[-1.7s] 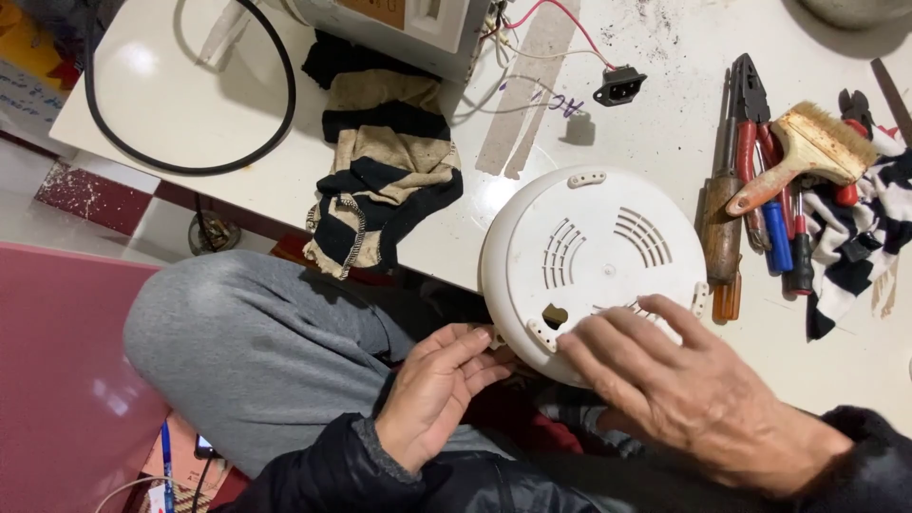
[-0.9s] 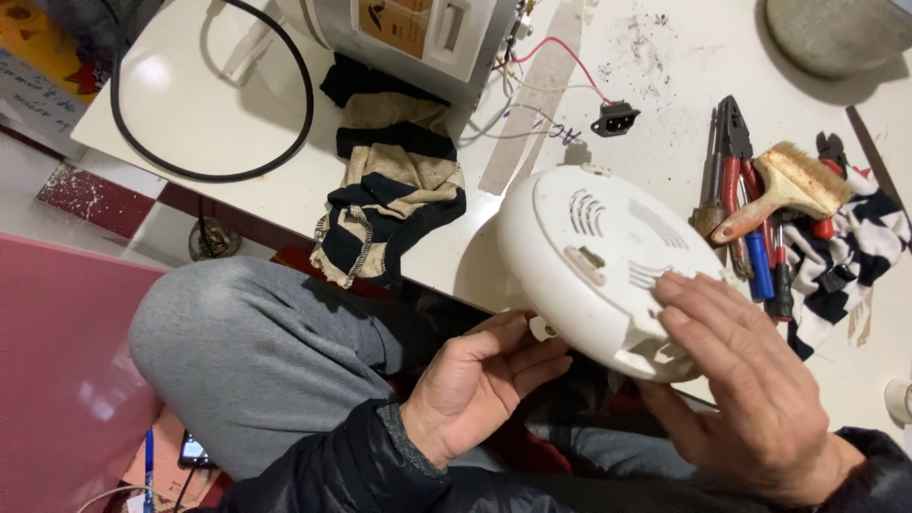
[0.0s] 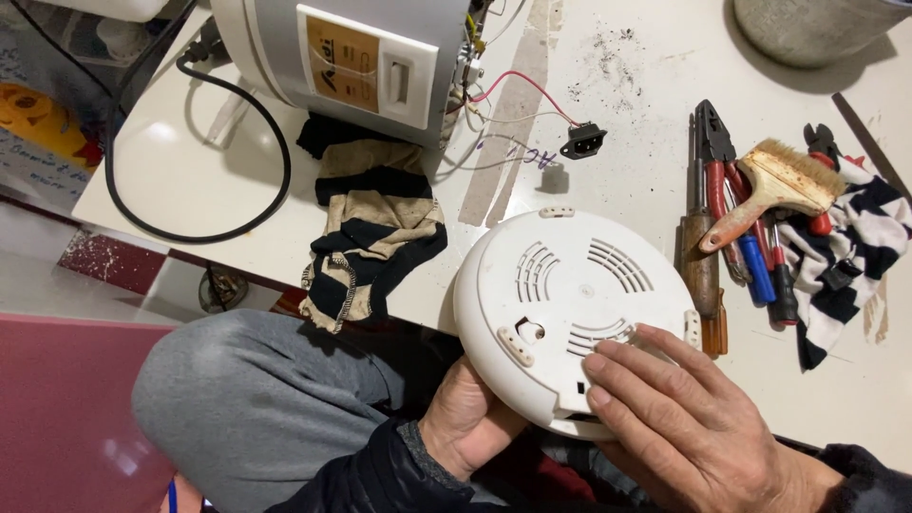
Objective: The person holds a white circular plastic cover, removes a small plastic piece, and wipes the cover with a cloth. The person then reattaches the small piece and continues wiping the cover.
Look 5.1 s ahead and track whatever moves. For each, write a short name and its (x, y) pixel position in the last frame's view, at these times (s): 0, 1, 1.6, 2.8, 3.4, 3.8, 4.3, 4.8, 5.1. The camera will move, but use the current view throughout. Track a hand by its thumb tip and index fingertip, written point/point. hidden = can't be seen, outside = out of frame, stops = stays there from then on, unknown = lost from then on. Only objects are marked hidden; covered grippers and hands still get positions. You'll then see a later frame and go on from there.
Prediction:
small white plastic piece: (529, 332) (531, 336) (533, 335) (540, 339) (539, 345) (543, 345) stops
left hand: (517, 336)/(554, 302) (500, 332)/(539, 292) (509, 345)/(542, 295) (531, 340)/(567, 305) (533, 345)/(566, 306) (532, 354)/(562, 311) stops
right hand: (597, 444)/(591, 393) (609, 432)/(603, 391) (628, 431)/(607, 393) (614, 420)/(582, 384) (620, 421)/(580, 398) (626, 413)/(594, 395) (625, 420)/(596, 401) stops

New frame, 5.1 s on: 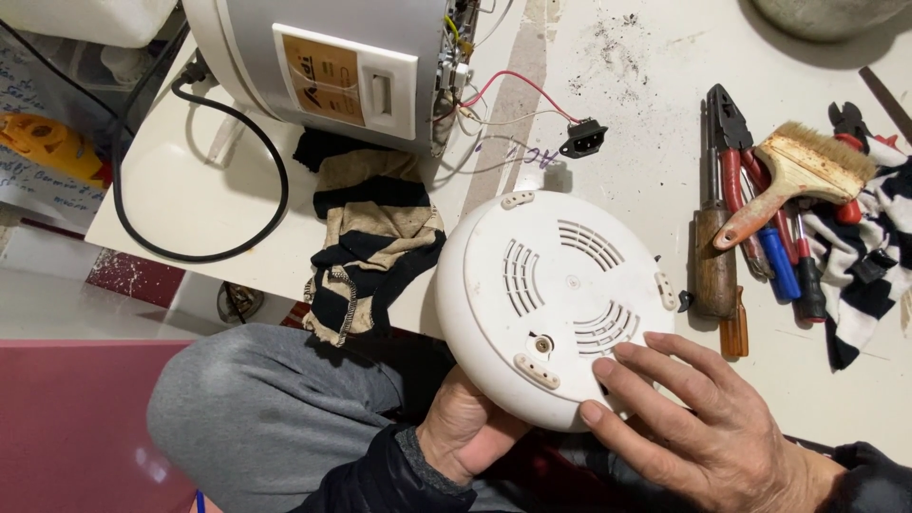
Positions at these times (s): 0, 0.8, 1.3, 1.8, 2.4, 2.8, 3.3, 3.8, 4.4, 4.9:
white round vented plastic cover: (556, 308) (563, 304) (566, 304) (571, 303) (573, 303) (577, 305) (574, 307) (570, 300) (552, 297) (551, 296)
small white plastic piece: (542, 348) (546, 342) (543, 342) (547, 341) (546, 339) (548, 339) (545, 343) (564, 351) stops
metal screw: (543, 345) (546, 339) (543, 339) (547, 338) (546, 337) (548, 336) (545, 340) (565, 348) stops
left hand: (518, 353)/(557, 305) (529, 352)/(554, 303) (540, 355)/(556, 303) (541, 349)/(560, 300) (536, 345)/(553, 302) (541, 347)/(563, 300) (536, 354)/(568, 308) (505, 324)/(568, 305) (516, 365)/(537, 299) (526, 375)/(542, 300)
right hand: (621, 429)/(592, 407) (622, 423)/(596, 405) (623, 430)/(597, 405) (639, 425)/(590, 380) (634, 429)/(588, 385) (636, 435)/(592, 385) (632, 426)/(591, 393) (640, 406)/(614, 385) (622, 399)/(603, 382) (621, 396)/(595, 372)

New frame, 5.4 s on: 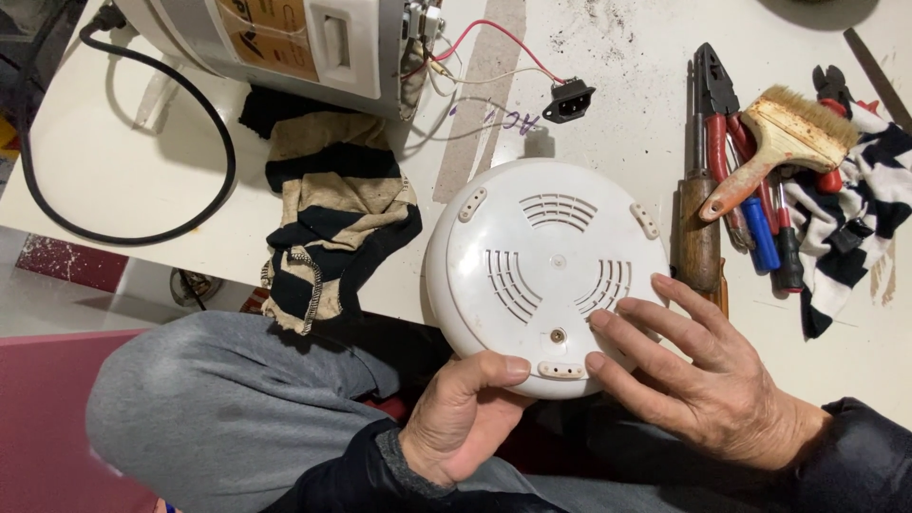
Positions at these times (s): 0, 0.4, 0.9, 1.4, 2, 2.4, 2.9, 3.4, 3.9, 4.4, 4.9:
small white plastic piece: (557, 338) (555, 339) (554, 343) (554, 341) (557, 339) (555, 341) (547, 337) (543, 338) (540, 331) stops
left hand: (525, 365)/(538, 283) (529, 369)/(537, 290) (526, 373)/(538, 299) (527, 370)/(531, 304) (527, 368)/(529, 292) (523, 368)/(525, 297) (516, 362)/(517, 296) (510, 360)/(514, 295) (528, 354)/(532, 300) stops
right hand: (621, 377)/(596, 358) (616, 375)/(595, 356) (620, 378)/(595, 361) (617, 378)/(596, 359) (619, 376)/(596, 359) (616, 380)/(593, 362) (616, 381)/(574, 353) (604, 383)/(568, 351) (612, 391)/(570, 344) (606, 383)/(570, 344) (610, 379)/(571, 343)

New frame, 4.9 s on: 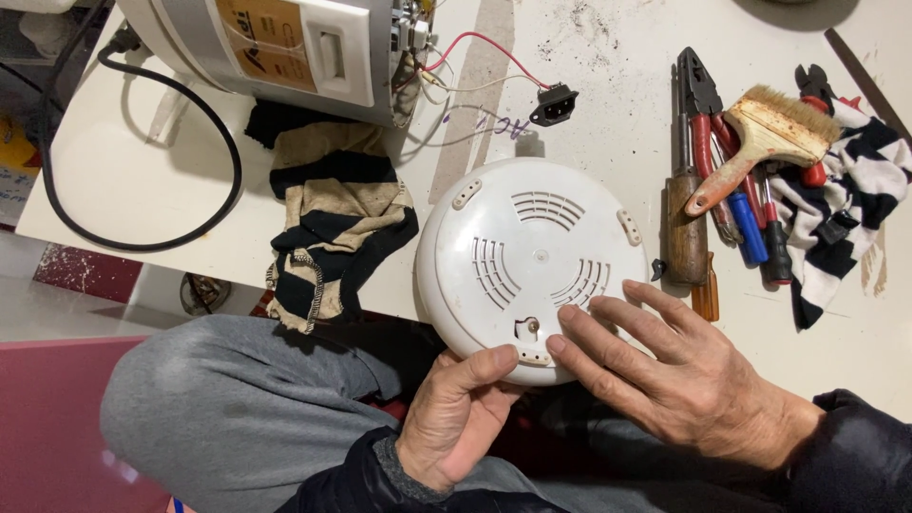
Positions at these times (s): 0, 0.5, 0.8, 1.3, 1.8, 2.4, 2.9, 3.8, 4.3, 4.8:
left hand: (512, 353)/(517, 297) (497, 345)/(516, 296) (490, 343)/(515, 295) (486, 343)/(513, 296) (478, 340)/(508, 292) (470, 340)/(502, 297) (478, 345)/(507, 296) (487, 346)/(508, 298) stops

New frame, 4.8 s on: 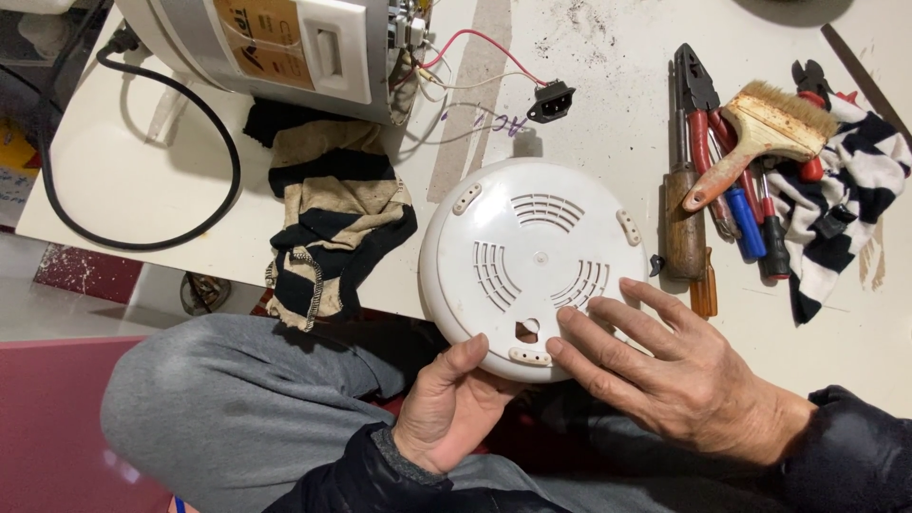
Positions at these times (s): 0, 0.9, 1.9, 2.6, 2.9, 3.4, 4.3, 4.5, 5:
white round vented plastic cover: (534, 269) (562, 210) (542, 200) (542, 200) (542, 200) (542, 200) (542, 200) (542, 200) (538, 190)
small white plastic piece: (524, 325) (516, 313) (544, 334) (558, 314) (546, 293) (483, 290) (480, 299) stops
metal screw: (529, 323) (529, 320) (542, 336) (551, 308) (555, 296) (573, 217) (602, 92) stops
left hand: (485, 340)/(511, 291) (521, 355)/(508, 318) (526, 335)/(530, 332) (578, 338)/(564, 294) (568, 316)/(554, 284) (487, 297)/(489, 274) (482, 301)/(483, 290) (480, 300)/(483, 286) (481, 300)/(480, 273)
right hand: (592, 372)/(556, 341) (601, 319)/(593, 268) (549, 349)/(547, 322) (559, 295)/(567, 310) (570, 268)/(579, 276) (628, 91)/(634, 98) (610, 166)/(645, 142) (578, 203)/(621, 134) (613, 270)/(575, 231)

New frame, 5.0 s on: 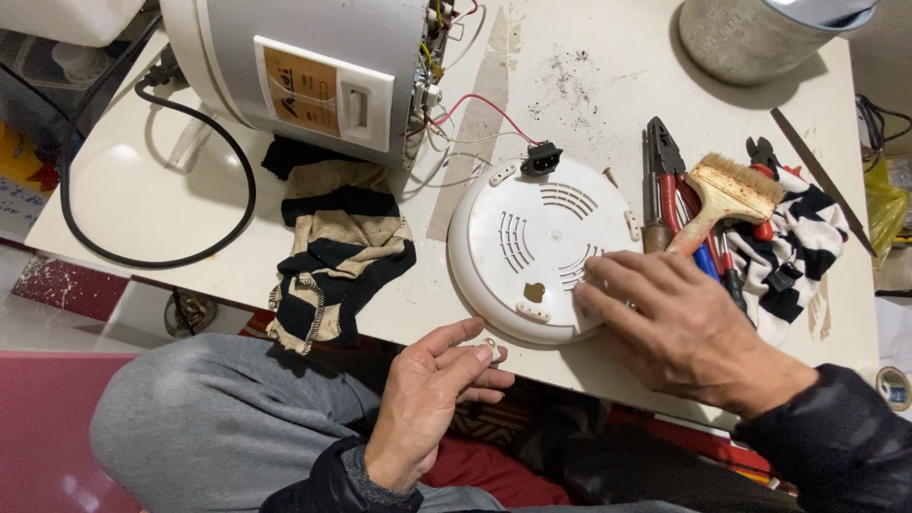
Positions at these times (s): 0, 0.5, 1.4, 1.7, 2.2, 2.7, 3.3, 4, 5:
white round vented plastic cover: (546, 248) (547, 247) (530, 289) (530, 292) (531, 291) (531, 293) (529, 290) stops
small white plastic piece: (490, 351) (487, 345) (528, 326) (529, 330) (529, 328) (532, 330) (531, 329) (528, 330) (525, 337)
left hand: (489, 350)/(485, 322) (490, 346)/(488, 340) (511, 338)/(528, 297) (500, 331)/(503, 294) (506, 332)/(520, 297) (479, 328)/(522, 280) (501, 334)/(531, 286) (512, 333)/(527, 299) (511, 340)/(520, 310)
right hand: (613, 327)/(580, 288) (602, 334)/(587, 300) (612, 374)/(594, 337) (615, 373)/(595, 339) (617, 380)/(597, 342) (617, 375)/(596, 343) (616, 378)/(591, 342) stops

